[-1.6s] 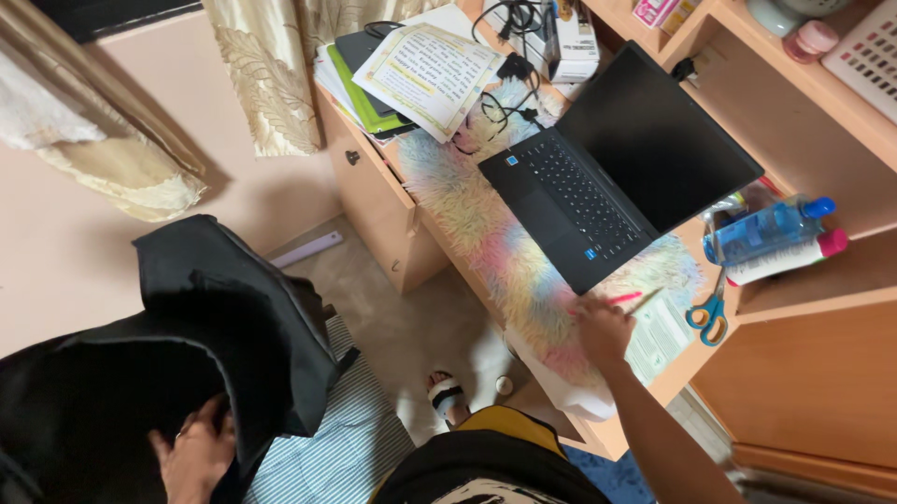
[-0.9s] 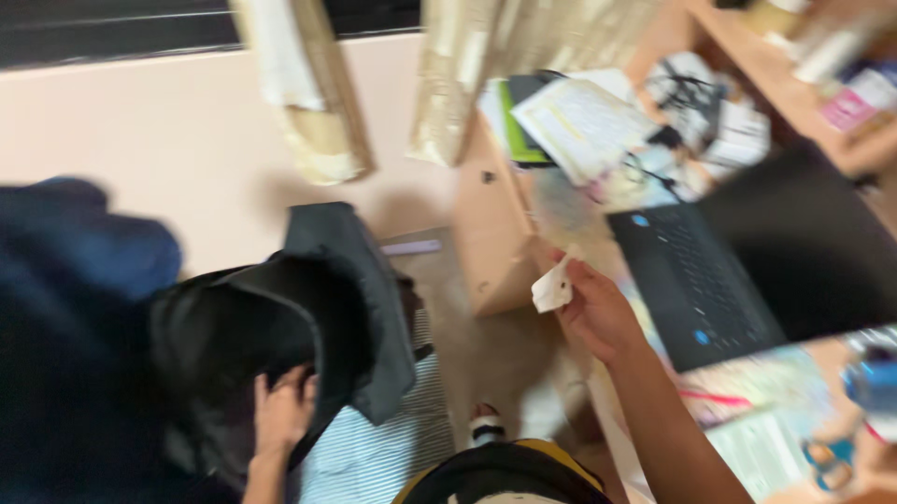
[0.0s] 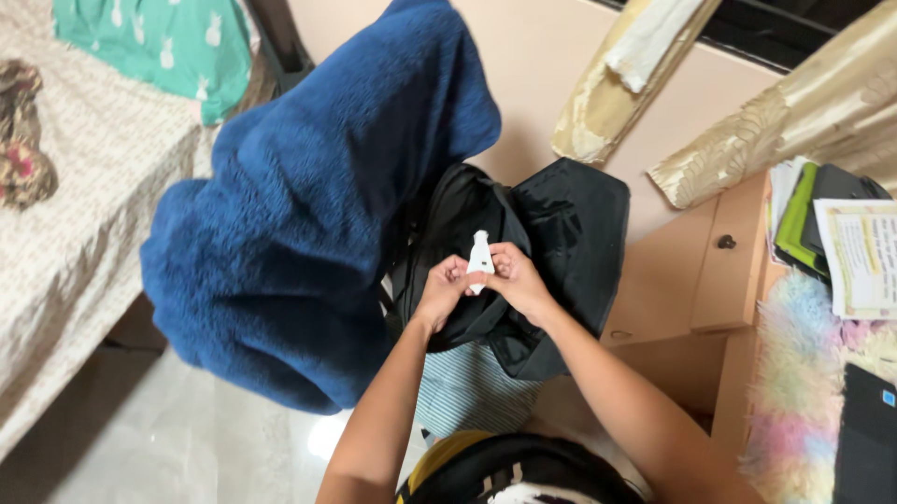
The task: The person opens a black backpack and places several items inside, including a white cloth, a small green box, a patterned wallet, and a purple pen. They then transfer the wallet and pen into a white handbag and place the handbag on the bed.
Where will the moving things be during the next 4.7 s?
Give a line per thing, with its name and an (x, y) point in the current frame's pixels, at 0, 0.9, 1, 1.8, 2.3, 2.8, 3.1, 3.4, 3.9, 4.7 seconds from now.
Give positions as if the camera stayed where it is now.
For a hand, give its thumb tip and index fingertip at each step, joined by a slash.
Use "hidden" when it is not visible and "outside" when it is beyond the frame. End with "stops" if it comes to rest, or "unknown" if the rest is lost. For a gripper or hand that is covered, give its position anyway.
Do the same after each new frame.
black backpack: (512, 266) (512, 266) (512, 266) (512, 266) (512, 266) (542, 266) (542, 248) (528, 225) (532, 233) (558, 256)
crumpled white paper: (479, 262) (489, 274) (497, 272) (491, 283) (501, 286) (493, 279) (498, 262) (479, 234) (468, 223) (508, 258)
left hand: (482, 273)/(477, 272) (483, 269)/(491, 263) (483, 268)/(484, 268) (487, 276)/(490, 272) (487, 274)/(486, 283) (487, 288)/(473, 268) (484, 274)/(475, 253) (467, 237)/(462, 227) (458, 227)/(455, 218) (494, 256)/(498, 251)
right hand: (486, 272)/(487, 260) (492, 269)/(493, 263) (497, 265)/(499, 261) (504, 279)/(505, 262) (508, 284)/(503, 274) (505, 322)/(504, 315) (485, 300)/(487, 297) (479, 287)/(483, 287) (470, 291)/(474, 293) (521, 274)/(522, 280)

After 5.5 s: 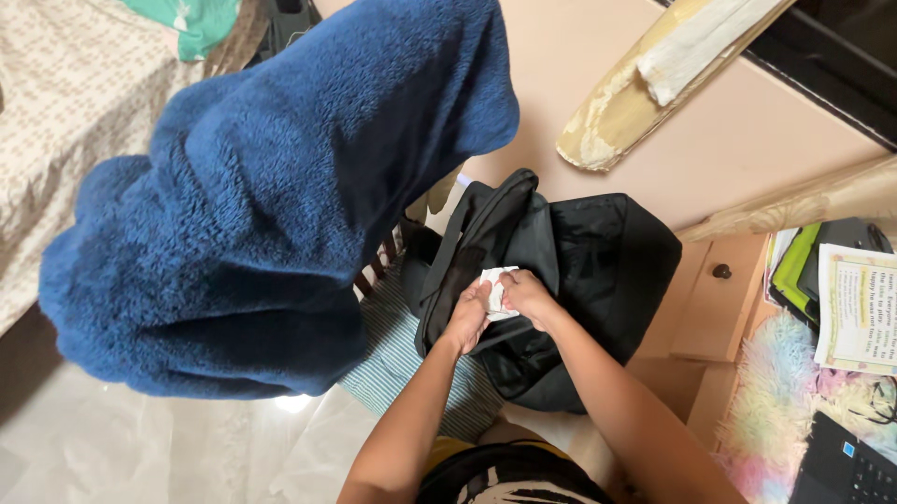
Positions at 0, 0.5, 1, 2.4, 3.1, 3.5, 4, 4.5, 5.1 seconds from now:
black backpack: (549, 287) (549, 287) (549, 287) (549, 287) (521, 284) (521, 265) (527, 260) (516, 254) (536, 288)
crumpled white paper: (498, 291) (497, 294) (502, 296) (499, 291) (584, 320) (672, 474) outside outside hidden
left hand: (487, 281)/(503, 279) (486, 283)/(501, 280) (485, 284)/(501, 281) (466, 285)/(488, 274) (485, 303)/(498, 308) (481, 292)/(492, 298) (480, 280)/(491, 285) (472, 289)/(478, 289) (480, 351)/(485, 334)
right hand: (502, 274)/(498, 291) (515, 293)/(499, 287) (530, 280)/(522, 266) (519, 291)/(511, 287) (611, 333)/(598, 322) (691, 501)/(687, 487) outside outside (550, 359)/(544, 326)

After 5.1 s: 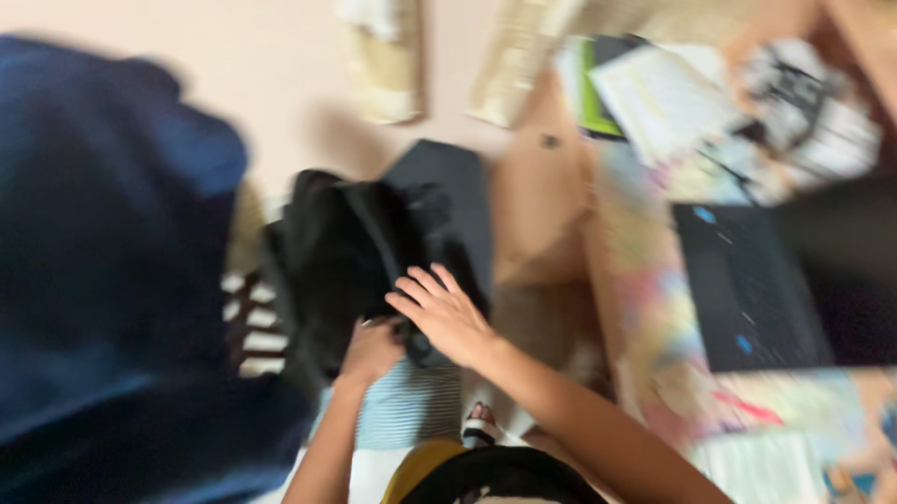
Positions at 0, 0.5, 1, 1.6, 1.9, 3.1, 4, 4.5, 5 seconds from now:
black backpack: (378, 266) (398, 274) (409, 293) (394, 294) (386, 302) (385, 298) (355, 292) (381, 290) (398, 270)
left hand: (395, 342)/(396, 323) (369, 374)/(364, 332) (395, 366)/(402, 347) (373, 364)/(365, 350) (375, 370)/(368, 350) (273, 275)/(277, 278) (429, 307)/(408, 294) (451, 311)/(429, 298) (452, 322)/(448, 302)
right hand: (426, 316)/(403, 293) (443, 302)/(426, 291) (427, 353)/(418, 343) (436, 337)/(430, 332) (420, 355)/(408, 337) (449, 282)/(438, 272) (412, 287)/(417, 292) (433, 289)/(431, 287) (381, 189)/(366, 174)

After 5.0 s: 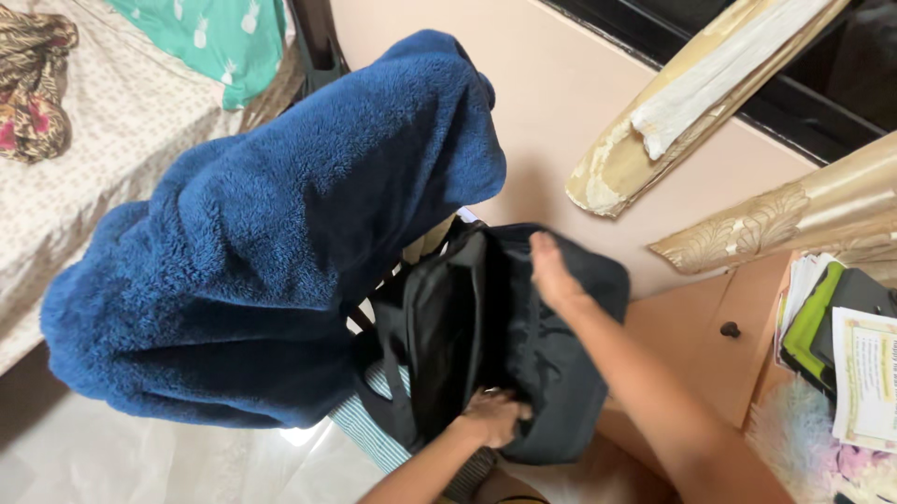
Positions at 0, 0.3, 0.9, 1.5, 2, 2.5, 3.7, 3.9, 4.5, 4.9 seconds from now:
black backpack: (498, 336) (501, 367) (514, 359) (484, 365) (481, 370) (479, 375) (541, 257) (550, 242) (556, 249) (570, 214)
left hand: (513, 419)/(520, 398) (462, 275)/(479, 234) (470, 327)/(459, 281) (449, 291)/(411, 270) (436, 277)/(412, 247) (477, 289)/(486, 263) (665, 299)/(724, 262) (685, 289)/(755, 255) (739, 289)/(812, 264) (748, 252)/(825, 214)
right hand: (533, 263)/(531, 243) (492, 318)/(506, 311) (542, 404)/(542, 411) (530, 410)/(529, 409) (531, 414)/(525, 413) (537, 423)/(520, 421) (525, 319)/(512, 313) (526, 319)/(513, 314) (523, 316)/(514, 313) (522, 309)/(515, 308)

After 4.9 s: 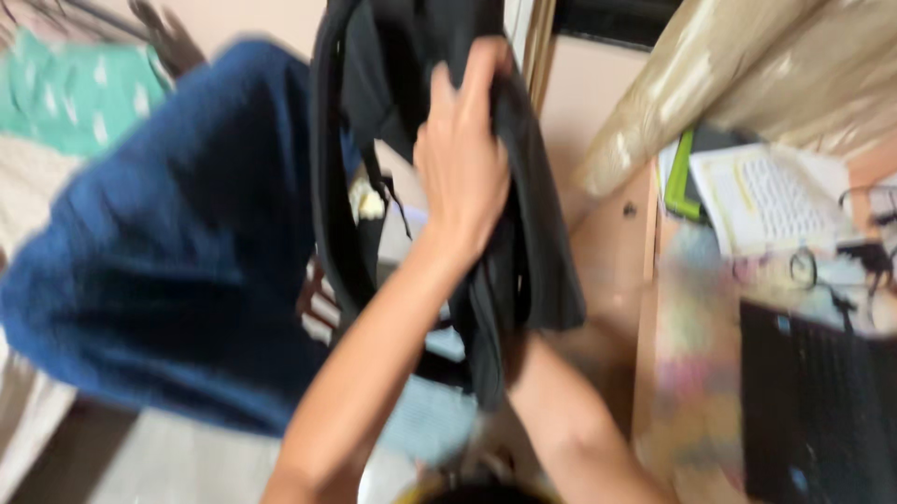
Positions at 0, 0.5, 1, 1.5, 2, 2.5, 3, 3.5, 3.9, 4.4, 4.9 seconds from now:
black backpack: (448, 175) (439, 172) (439, 201) (428, 277) (420, 341) (407, 358) (430, 373) (436, 324) (424, 319) (437, 349) (425, 356)
left hand: (492, 121)/(497, 72) (467, 77)/(467, 25) (412, 58)/(411, 41) (383, 147)/(386, 134) (370, 256)/(380, 237) (365, 280)/(359, 275) (357, 299)/(359, 282) (447, 356)/(372, 327) (462, 353)/(374, 338) (435, 384)/(423, 382) (387, 433)/(388, 429)
right hand: (483, 283)/(476, 284) (473, 278)/(468, 280) (491, 290)/(490, 292) (541, 384)/(532, 376) outside outside (568, 404)/(584, 352) (496, 330)/(490, 314) (486, 332)/(497, 313) (485, 354)/(505, 322) (496, 336)/(499, 314)

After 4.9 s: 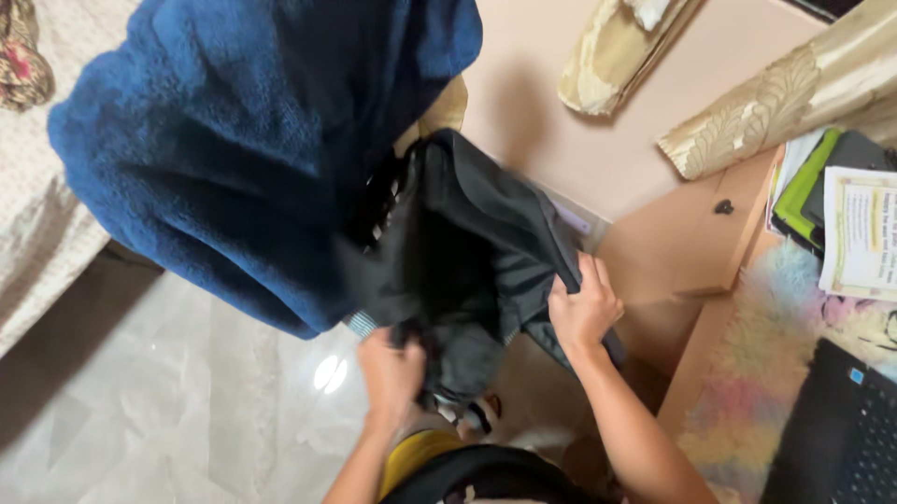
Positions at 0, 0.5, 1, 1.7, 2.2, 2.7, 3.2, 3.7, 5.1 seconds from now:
black backpack: (469, 266) (449, 284) (452, 276) (435, 278) (459, 290) (454, 297) (480, 297) (495, 235) outside
left hand: (409, 328)/(409, 324) (397, 333)/(395, 329) (346, 349)/(350, 342) (377, 343)/(377, 338) (368, 187)/(355, 186) (424, 204)/(403, 165) (462, 192)/(448, 199) (567, 161)/(529, 149) unknown
right hand: (553, 271)/(565, 250) (469, 322)/(469, 321) (507, 296)/(503, 283) (472, 340)/(496, 331) (495, 353)/(486, 318) (509, 336)/(514, 327) (548, 335)/(542, 334) (551, 310)/(537, 315) outside

